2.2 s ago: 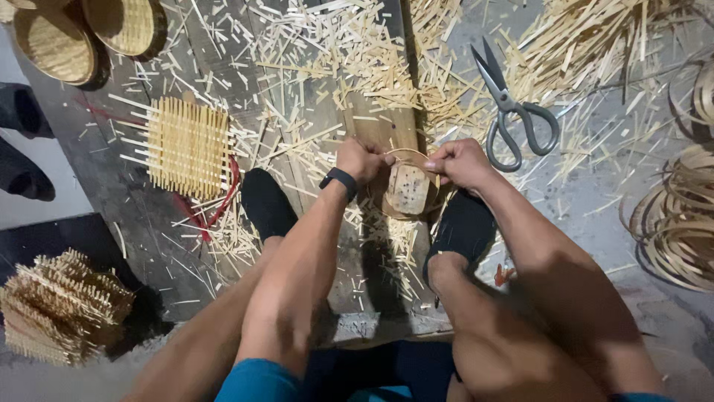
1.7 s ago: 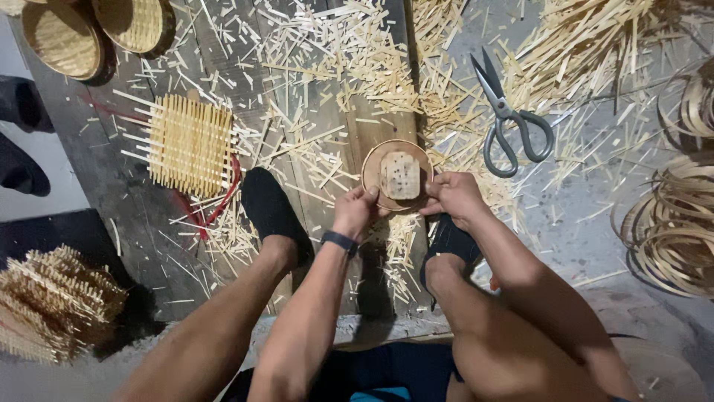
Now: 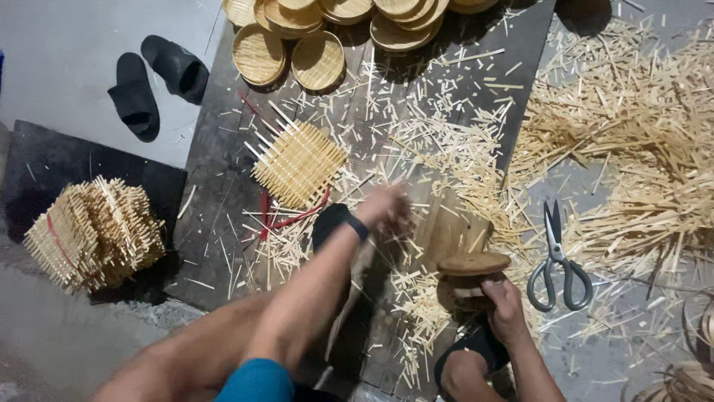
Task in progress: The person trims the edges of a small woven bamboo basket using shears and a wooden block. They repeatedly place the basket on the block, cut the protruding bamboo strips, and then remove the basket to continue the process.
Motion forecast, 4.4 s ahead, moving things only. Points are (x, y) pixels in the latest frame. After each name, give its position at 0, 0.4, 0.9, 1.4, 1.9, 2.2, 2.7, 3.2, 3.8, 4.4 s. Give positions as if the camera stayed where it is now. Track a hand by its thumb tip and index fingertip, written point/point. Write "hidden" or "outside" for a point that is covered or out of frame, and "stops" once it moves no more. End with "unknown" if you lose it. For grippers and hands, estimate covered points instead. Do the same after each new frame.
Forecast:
round wooden mold block: (473, 271) (452, 254) (453, 250) (453, 245) hidden hidden hidden hidden hidden hidden
woven bamboo basket mat: (299, 163) (299, 163) (302, 149) (298, 142) (470, 253) (463, 245) (462, 240) (469, 249) stops
thin bamboo hoop: hidden hidden hidden hidden hidden hidden hidden hidden outside (581, 306)
thin bamboo hoop: hidden hidden hidden hidden hidden hidden hidden hidden outside (676, 357)
left hand: (406, 201)/(407, 205) (416, 227)/(415, 217) (324, 182)/(309, 162) (296, 159)/(299, 152) (439, 284)/(464, 276) (426, 234)/(413, 214) (419, 228)/(413, 219) (397, 214)/(392, 201) (395, 198)/(393, 189) (525, 270)/(541, 267)
right hand: (488, 280)/(478, 284) (469, 266)/(466, 259) (481, 269)/(467, 278) (481, 271)/(469, 278) (500, 259)/(493, 250) (485, 253)/(490, 246) (484, 248)/(492, 245) outside (678, 372)/(676, 362) (639, 332)/(648, 313)

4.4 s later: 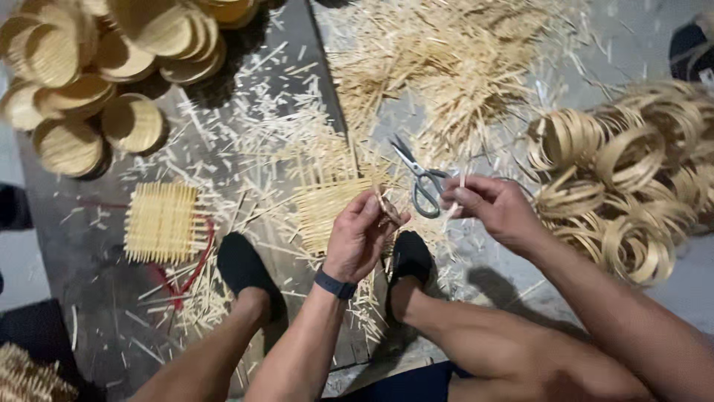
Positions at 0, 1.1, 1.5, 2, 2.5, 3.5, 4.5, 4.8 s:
woven bamboo basket mat: (332, 213) (332, 213) (332, 213) (332, 213) (332, 213) (332, 213) (358, 212) (359, 215)
thin bamboo hoop: (422, 199) (335, 187) (356, 220) (348, 213) (352, 213) (347, 224) (361, 215) (361, 218)
left hand: (374, 199)/(386, 190) (281, 183)/(300, 189) (321, 184)/(310, 195) (317, 213)/(314, 207) (323, 216)/(317, 213) (322, 221)/(317, 215) (346, 192)/(347, 189) (349, 193)/(347, 192)
right hand: (457, 191)/(460, 176) (382, 170)/(368, 174) (379, 174)/(390, 196) (374, 200)/(378, 195) (376, 203)/(380, 197) (374, 212)/(377, 210) (357, 244)/(357, 257) (369, 241)/(358, 246)

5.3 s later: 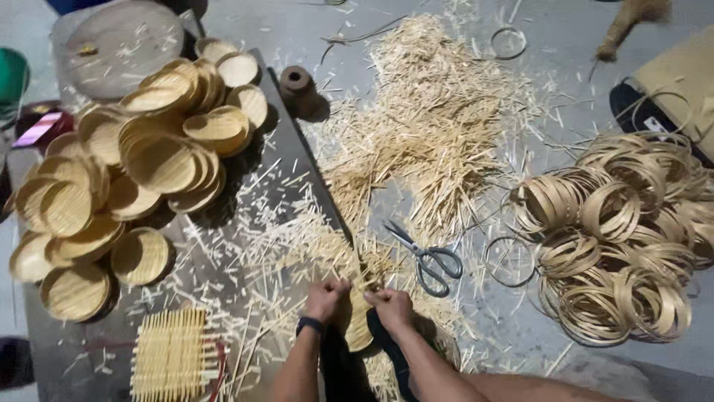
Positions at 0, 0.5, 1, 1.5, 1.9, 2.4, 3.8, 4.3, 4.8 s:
round wooden mold block: hidden (338, 293) (325, 311) (331, 297) (346, 303) (349, 307) (340, 312) (337, 311) (348, 309)
large grey shears: (422, 256) (422, 256) (397, 255) (422, 285) (402, 308) (394, 291) (401, 286) (393, 292) (389, 290)
woven bamboo basket mat: (357, 313) (346, 294) (328, 310) (330, 292) (341, 300) (343, 304) (336, 307) (334, 308) (344, 304)
thin bamboo hoop: (357, 315) (342, 313) (325, 311) (330, 295) (344, 303) (347, 307) (340, 312) (338, 313) (348, 308)
left hand: (344, 284)/(339, 293) (330, 291)/(329, 279) (326, 333)/(312, 304) (335, 320)/(326, 290) (349, 325)/(345, 295) (347, 322)/(352, 298) (361, 321)/(341, 298) (359, 325)/(352, 306) (363, 325)/(349, 299)
right hand: (365, 294)/(373, 299) (380, 256)/(386, 255) (406, 281)/(413, 267) (424, 310)/(431, 295) (406, 319)/(415, 302) (413, 295)/(412, 280) (413, 292)/(416, 276) (405, 297)/(411, 280) (405, 297)/(408, 277)

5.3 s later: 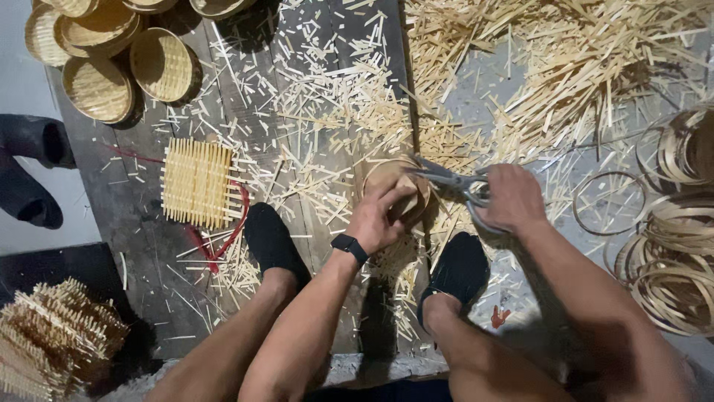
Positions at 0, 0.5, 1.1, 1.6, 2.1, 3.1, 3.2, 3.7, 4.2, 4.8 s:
round wooden mold block: (397, 192) (400, 202) (404, 212) (396, 207) (405, 213) (434, 213) (431, 216) (401, 210) (396, 206) (395, 200)
large grey shears: (462, 183) (505, 171) (501, 162) stops
woven bamboo basket mat: (397, 192) (400, 201) (404, 214) (395, 207) (394, 202) (243, 119) (129, 33) hidden hidden hidden
woven bamboo basket mat: (197, 182) (197, 182) (197, 182) (197, 182) (197, 182) (197, 182) (197, 182) (197, 182) (201, 180) (270, 135)
thin bamboo hoop: (397, 191) (400, 200) (404, 212) (395, 207) (394, 202) (243, 119) (129, 33) hidden hidden hidden
left hand: (400, 224)/(410, 189) (387, 179)/(380, 160) (389, 177)/(388, 177) (373, 216)/(376, 216) (386, 215)/(375, 196) (210, 141)/(221, 122) (192, 126)/(219, 114) (378, 200)/(373, 191) (213, 208)/(206, 214) (236, 169)/(234, 170)
right hand: (477, 202)/(490, 184) (501, 193)/(522, 176) (430, 204)/(426, 206) (425, 208)/(424, 211) (411, 235)/(424, 195) (445, 213)/(436, 205) (444, 217)/(435, 209) (426, 205)/(417, 205) (425, 220)/(421, 227) (435, 202)/(428, 205)

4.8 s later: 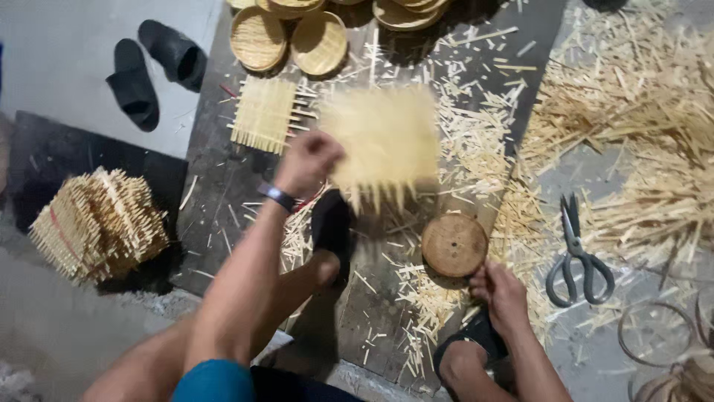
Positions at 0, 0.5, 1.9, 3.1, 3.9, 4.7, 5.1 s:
woven bamboo basket mat: (379, 140) (463, 240) (473, 254) stops
thin bamboo hoop: (655, 334) (655, 334) (543, 332) (545, 313) (492, 248) (468, 228) (465, 232)
left hand: (338, 154)/(334, 155) (425, 234)/(405, 211) (535, 299)/(547, 329) (547, 345)/(597, 358) (469, 201)/(476, 226) (444, 213)/(441, 210) (439, 222)/(434, 213)
right hand: (494, 263)/(483, 263) (487, 255)/(494, 243) (560, 340)/(569, 330) (545, 298)/(547, 291) (574, 243)/(545, 257) (512, 244)/(517, 240) (503, 247)/(510, 240)

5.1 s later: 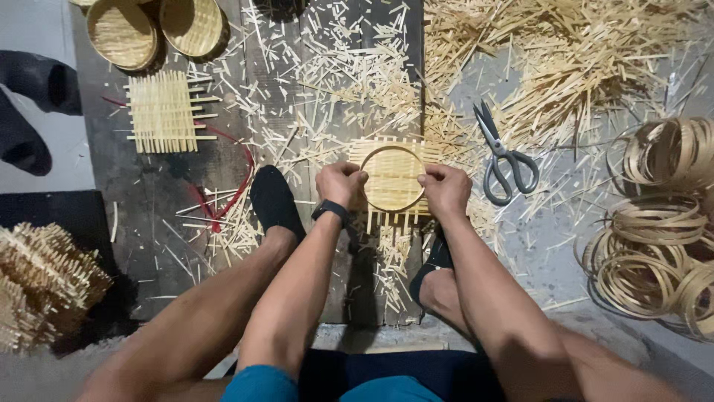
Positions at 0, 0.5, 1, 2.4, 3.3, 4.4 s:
round wooden mold block: hidden hidden hidden hidden (388, 175) (407, 161)
large grey shears: (499, 152) (499, 152) (499, 152) (499, 152) (492, 150) (467, 169)
woven bamboo basket mat: (393, 176) (393, 176) (393, 176) (397, 195) (399, 167) (417, 146)
thin bamboo hoop: (393, 179) (391, 180) (385, 178) (394, 192) (388, 173) (408, 160)
left hand: (362, 175)/(356, 170) (361, 177)/(353, 171) (357, 169)/(352, 170) (390, 159)/(385, 164) (388, 203)/(395, 172) (423, 176)/(401, 146)
right hand: (422, 177)/(426, 169) (419, 177)/(425, 171) (416, 178)/(422, 172) (417, 180)/(422, 187) (496, 191)/(511, 169) (468, 184)/(486, 165)

